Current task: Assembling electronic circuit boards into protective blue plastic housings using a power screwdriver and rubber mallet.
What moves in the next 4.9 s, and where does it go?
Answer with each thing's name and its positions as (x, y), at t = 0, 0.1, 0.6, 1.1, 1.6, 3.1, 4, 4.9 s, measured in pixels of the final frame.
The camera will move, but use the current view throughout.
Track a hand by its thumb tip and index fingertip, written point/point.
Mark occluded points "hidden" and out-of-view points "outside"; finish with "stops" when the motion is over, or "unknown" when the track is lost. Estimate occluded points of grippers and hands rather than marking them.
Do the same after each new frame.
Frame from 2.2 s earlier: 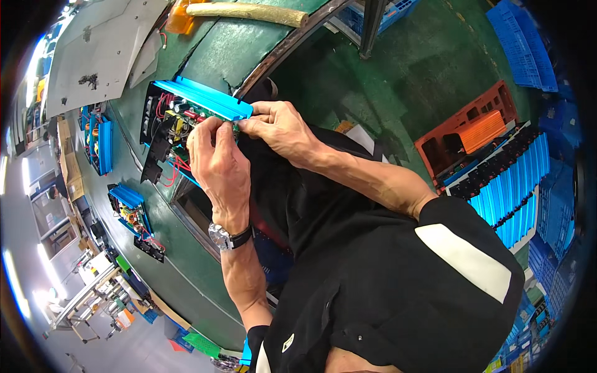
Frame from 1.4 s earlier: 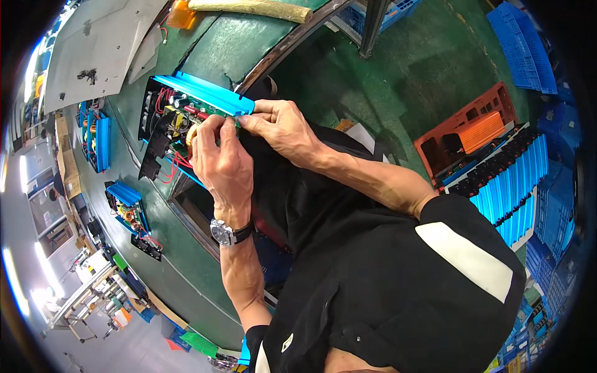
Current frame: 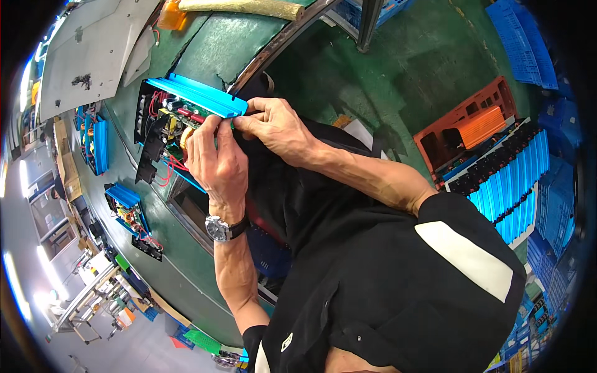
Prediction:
blue housing with circuit board: (187, 123) (186, 123) (185, 125) (184, 122) (191, 128) (179, 119) (142, 176) (111, 176)
black end panel with red switch: (151, 154) (151, 154) (151, 154) (151, 154) (151, 154) (171, 173) (107, 187) (70, 178)
left hand: (227, 126)/(225, 116) (227, 127)/(225, 117) (228, 129)/(227, 120) (234, 137)/(231, 118) (222, 166)/(203, 158) (238, 145)/(226, 139) (160, 190)/(139, 196) (97, 191)/(86, 185)
right hand: (235, 122)/(234, 122) (235, 123)/(233, 122) (240, 120)/(239, 117) (243, 114)/(244, 113) (170, 125)/(155, 101) (206, 174)/(178, 153) (144, 141)/(87, 176) (92, 168)/(64, 151)

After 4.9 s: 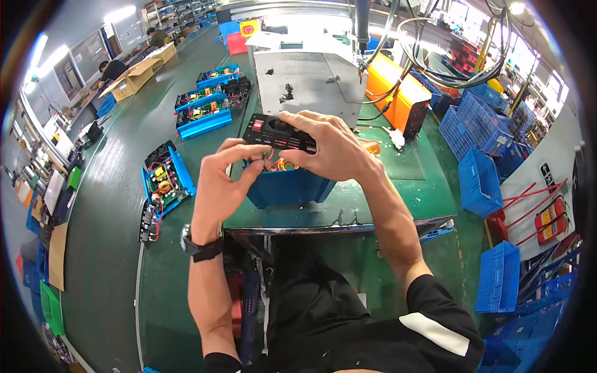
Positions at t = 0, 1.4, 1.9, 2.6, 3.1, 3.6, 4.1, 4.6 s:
blue housing with circuit board: (289, 180) (293, 181) (295, 197) (292, 199) (290, 203) (292, 204) (292, 207) (283, 208)
black end panel with red switch: (282, 135) (290, 129) (287, 170) (286, 177) (285, 181) (288, 181) (288, 186) (286, 188)
left hand: (260, 165)/(267, 151) (275, 175)/(270, 162) (278, 193)/(271, 181) (277, 196)/(273, 184) (277, 199)/(273, 185) (277, 200)/(274, 185) (276, 202)/(274, 189) (273, 205)/(271, 192)
right hand: (288, 157)/(284, 114) (297, 150)/(290, 109) (305, 191)/(281, 141) (301, 199)/(279, 150) (300, 201)/(279, 154) (301, 203)/(280, 155) (302, 206)/(282, 159) (298, 205)/(281, 161)

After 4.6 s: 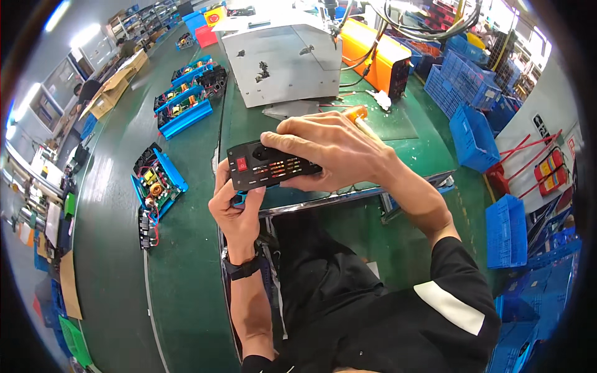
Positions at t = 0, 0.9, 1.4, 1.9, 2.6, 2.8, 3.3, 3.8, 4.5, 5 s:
blue housing with circuit board: (275, 185) (257, 181) (270, 172) (272, 172) (272, 172) (273, 176) (272, 174) (273, 176) (271, 178) (269, 180)
black end panel with red switch: (273, 162) (261, 159) (266, 134) (265, 139) (265, 141) (266, 147) (266, 144) (269, 147) (266, 151) (266, 154)
left hand: (264, 184)/(260, 170) (250, 181)/(247, 172) (253, 161)/(249, 159) (253, 161)/(249, 162) (246, 167)/(242, 160) (248, 167)/(243, 160) (248, 166)/(244, 160) (251, 168)/(245, 161) (250, 170)/(244, 165) (248, 173)/(242, 171)
right hand: (289, 179)/(263, 135) (284, 176)/(259, 133) (274, 158)/(262, 112) (278, 163)/(257, 116) (275, 166)/(254, 121) (278, 172)/(253, 125) (279, 168)/(254, 122) (285, 170)/(255, 126) (282, 170)/(255, 128) (282, 172)/(254, 133)

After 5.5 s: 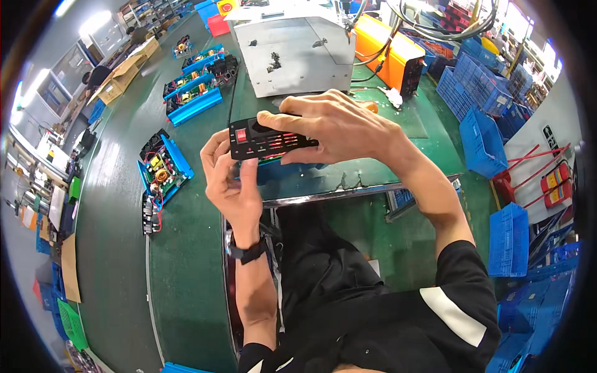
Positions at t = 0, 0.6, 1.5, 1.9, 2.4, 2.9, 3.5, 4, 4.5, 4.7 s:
blue housing with circuit board: (278, 168) (286, 159) (294, 159) (301, 155) (302, 152) (304, 151) (307, 151) stops
black end panel with red switch: (273, 136) (277, 132) (286, 143) (294, 140) (297, 141) (298, 137) (295, 131) stops
power screwdriver: outside outside outside outside (344, 8) (367, 32) (372, 32) (369, 34) (372, 37) (374, 41)
left hand: (256, 152)/(249, 145) (278, 154)/(257, 125) (274, 169)/(258, 137) (289, 166)/(294, 137) (290, 171)/(299, 139) (288, 166)/(301, 134) (281, 157)/(301, 128) (280, 154)/(300, 126) (285, 155)/(303, 126) (286, 154)/(303, 125)
right hand: (288, 161)/(262, 118) (291, 160)/(267, 112) (300, 162)/(296, 115) (305, 160)/(292, 115) outside (342, 7)/(351, 1) outside outside outside outside

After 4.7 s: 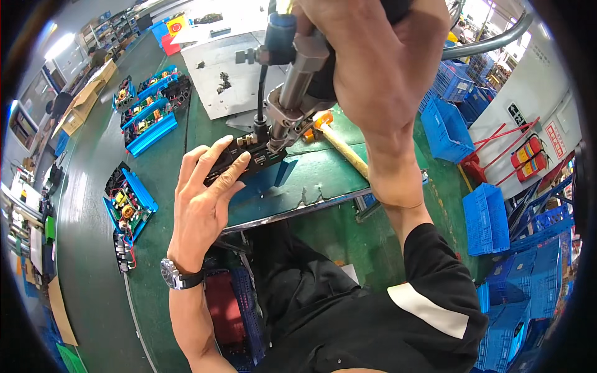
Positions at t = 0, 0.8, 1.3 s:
blue housing with circuit board: (261, 178) (259, 171) (246, 186)
black end panel with red switch: (246, 159) (245, 151) (234, 164)
power screwdriver: (308, 67) (290, 65) (357, 34)
left hand: (238, 185)/(251, 155) (238, 180)/(248, 152) (235, 184)/(211, 163)
right hand: outside (242, 9)/outside unknown

